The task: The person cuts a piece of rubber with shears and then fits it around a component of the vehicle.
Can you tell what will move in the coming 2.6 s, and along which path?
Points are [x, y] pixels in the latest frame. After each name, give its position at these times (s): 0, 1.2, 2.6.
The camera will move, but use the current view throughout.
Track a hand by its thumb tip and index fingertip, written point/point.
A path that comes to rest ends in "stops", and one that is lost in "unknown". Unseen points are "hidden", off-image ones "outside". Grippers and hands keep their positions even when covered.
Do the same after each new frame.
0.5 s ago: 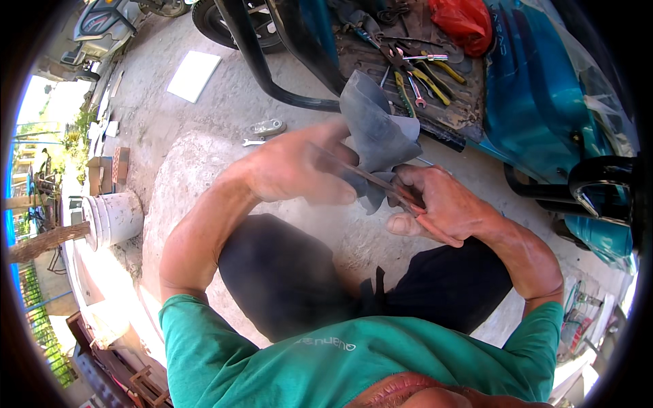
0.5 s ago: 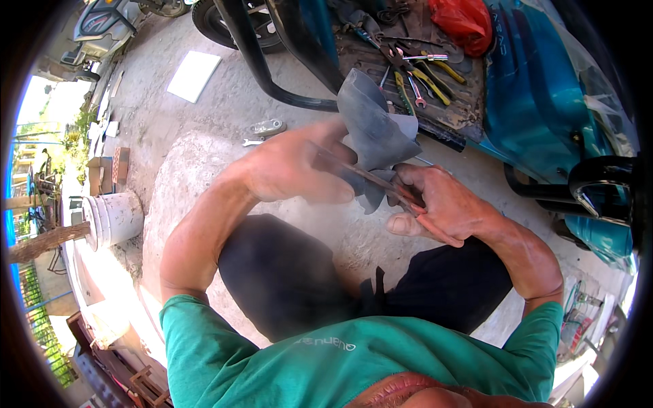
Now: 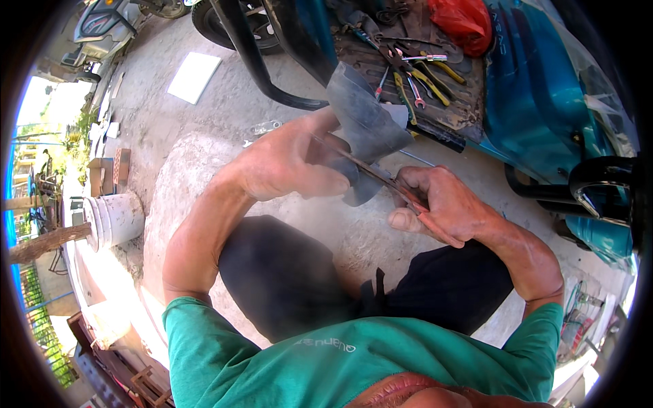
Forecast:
gray rubber sheet: [365, 124] [374, 140] [399, 147]
red-handled shears: [402, 194] [399, 203] [420, 185]
left hand: [350, 185]/[365, 127] [347, 205]/[366, 146] [282, 209]/[289, 199]
right hand: [386, 227]/[413, 209] [385, 237]/[414, 214] [415, 216]/[435, 205]

